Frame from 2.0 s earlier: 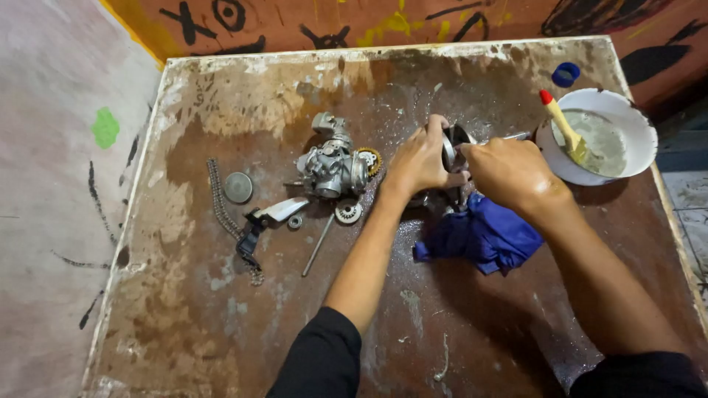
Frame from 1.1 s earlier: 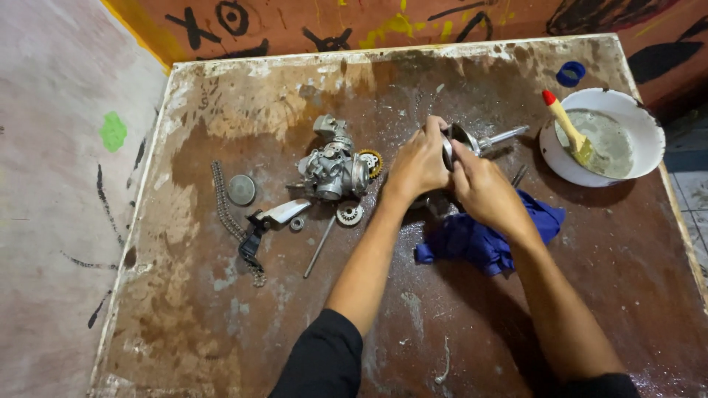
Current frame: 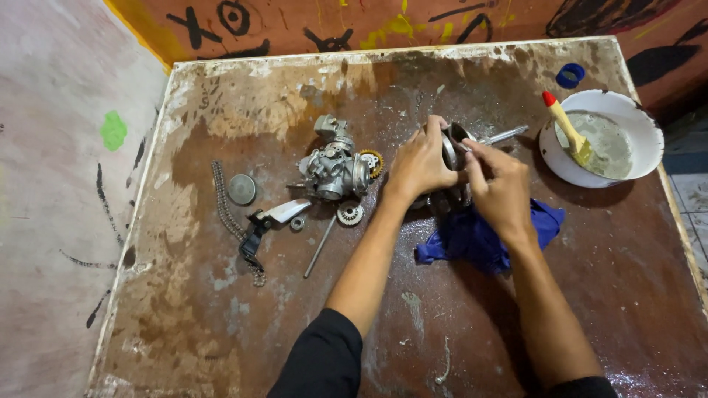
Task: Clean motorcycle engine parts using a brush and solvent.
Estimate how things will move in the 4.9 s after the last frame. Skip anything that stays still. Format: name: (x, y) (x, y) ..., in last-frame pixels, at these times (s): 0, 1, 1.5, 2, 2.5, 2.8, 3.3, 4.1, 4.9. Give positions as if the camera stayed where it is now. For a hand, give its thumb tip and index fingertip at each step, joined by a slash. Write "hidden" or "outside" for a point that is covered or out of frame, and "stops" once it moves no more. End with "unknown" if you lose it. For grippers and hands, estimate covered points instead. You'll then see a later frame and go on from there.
left hand: (457, 171)/(438, 127) (466, 174)/(445, 126) (469, 178)/(441, 127) (464, 173)/(439, 129) (466, 179)/(440, 128) (461, 177)/(439, 126) (465, 180)/(442, 124) (467, 164)/(457, 135) (466, 176)/(425, 115)
right hand: (469, 156)/(468, 140) (462, 155)/(453, 153) (476, 167)/(463, 159) (464, 172)/(458, 150) (477, 175)/(464, 143) (480, 170)/(464, 140) (500, 190)/(484, 171) (561, 203)/(562, 178) (465, 166)/(464, 145)

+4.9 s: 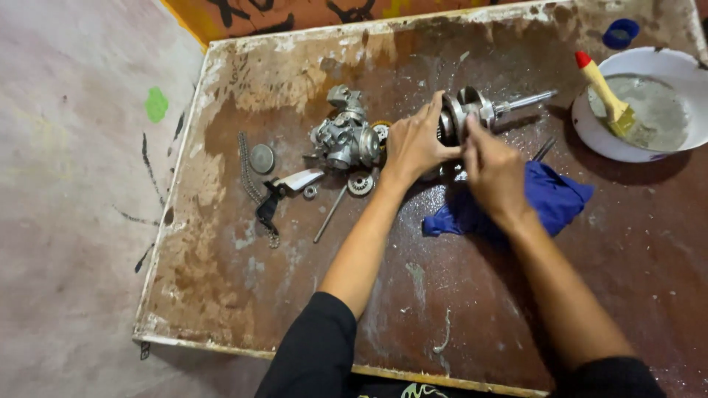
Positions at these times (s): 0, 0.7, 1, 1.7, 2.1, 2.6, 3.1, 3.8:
yellow paintbrush with red tip: (606, 95) (606, 95) (606, 95) (606, 95) (606, 95) (606, 95) (606, 95) (626, 106)
left hand: (476, 152)/(437, 87) (473, 150)/(440, 88) (470, 141)/(461, 96) (470, 142)/(463, 101) (471, 146)/(464, 102) (465, 149)/(461, 99) (476, 149)/(455, 81) (474, 152)/(446, 83)
right hand: (470, 140)/(470, 118) (486, 124)/(480, 102) (478, 125)/(480, 102) (477, 119)/(475, 100) (478, 111)/(474, 95) (472, 137)/(472, 116) (618, 104)/(634, 116) (619, 139)/(633, 120)

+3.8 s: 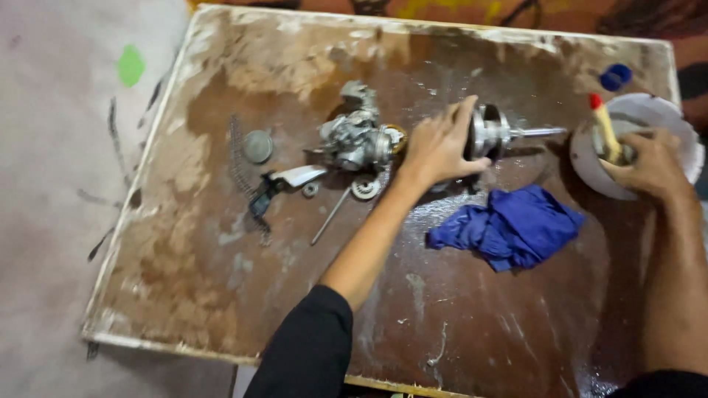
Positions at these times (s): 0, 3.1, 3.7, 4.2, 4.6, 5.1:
steel crankshaft: (488, 133) (476, 141) stops
yellow paintbrush with red tip: (610, 135) (621, 114) (446, 153) (458, 137) (451, 138) (452, 146)
grey metal carburetor: (354, 136) (363, 166) (365, 169) (368, 165) (366, 162) (367, 169)
left hand: (485, 164)/(467, 94) (398, 204)/(344, 127) (391, 220)/(372, 133) (398, 211)/(360, 129) (391, 202)/(360, 138) (375, 225)/(368, 128)
right hand: (603, 165)/(615, 148) (616, 108)/(633, 93) (418, 157)/(411, 156) (435, 148)/(425, 152) (424, 145)/(420, 147) (425, 145)/(420, 149)

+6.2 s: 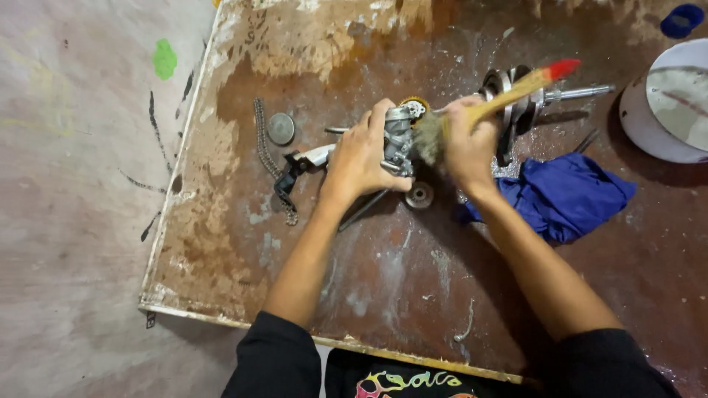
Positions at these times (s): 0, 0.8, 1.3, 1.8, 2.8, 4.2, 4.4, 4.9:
yellow paintbrush with red tip: (490, 107) (470, 53) (420, 117) (450, 109) (566, 163) (470, 158) (427, 149) (468, 69)
grey metal carburetor: (393, 144) (395, 149) (392, 157) (391, 152) (396, 139) (387, 130) stops
left hand: (408, 187)/(385, 103) (418, 194)/(375, 110) (414, 190)/(368, 115) (419, 177)/(370, 126) (385, 168)/(367, 130) (384, 115)/(372, 92) (379, 104)/(372, 97) (365, 96)/(365, 97)
right hand: (454, 115)/(449, 119) (436, 71)/(429, 86) (401, 104)/(403, 120) (413, 108)/(427, 132) (520, 150)/(511, 160) (444, 131)/(437, 138) (418, 121)/(410, 126) (457, 57)/(440, 80)

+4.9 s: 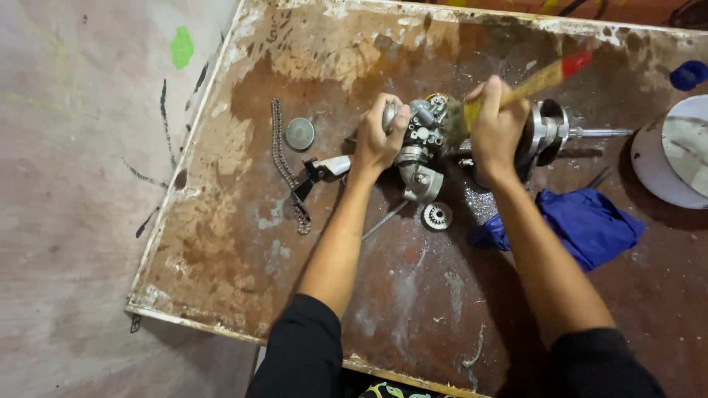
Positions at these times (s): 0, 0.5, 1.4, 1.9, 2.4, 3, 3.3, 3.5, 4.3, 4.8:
yellow paintbrush with red tip: (510, 95) (494, 126) (479, 161) (490, 161) (521, 166) (524, 174) (462, 201) (452, 188) (461, 176) (538, 173)
grey metal carburetor: (418, 142) (415, 141) (419, 143) (419, 144) (415, 141) (402, 133) (408, 135) (406, 134) stops
left hand: (406, 109)/(400, 110) (401, 109)/(397, 111) (401, 116)/(399, 115) (403, 113)/(398, 115) (392, 106)/(398, 101) (367, 106)/(386, 97) (409, 101)/(391, 98) (411, 100)/(389, 102) (420, 140)/(410, 97) (425, 140)/(401, 93)
right hand: (501, 82)/(479, 102) (486, 103)/(463, 119) (475, 136)/(458, 158) (476, 143)/(461, 163) (499, 151)/(487, 176) (499, 153)/(468, 169) (451, 182)/(425, 201) (440, 167)/(426, 194) (440, 160)/(440, 188) (522, 151)/(496, 167)

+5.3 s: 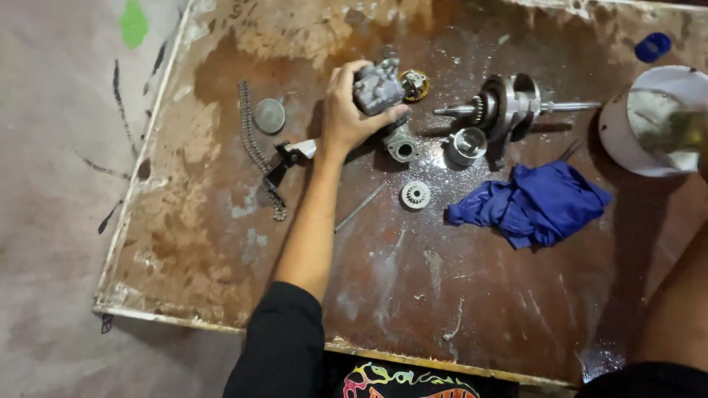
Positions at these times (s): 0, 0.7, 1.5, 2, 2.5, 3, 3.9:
yellow paintbrush with red tip: (686, 129) hidden hidden (433, 141) (458, 98) (443, 106) (442, 118)
left hand: (407, 112)/(369, 65) (404, 111)/(367, 67) (405, 112)/(367, 67) (402, 111)/(375, 57) (398, 111)/(375, 60) (403, 113)/(376, 60) (388, 128)/(375, 78)
right hand: (664, 121)/(663, 120) (707, 103)/(700, 117) unknown

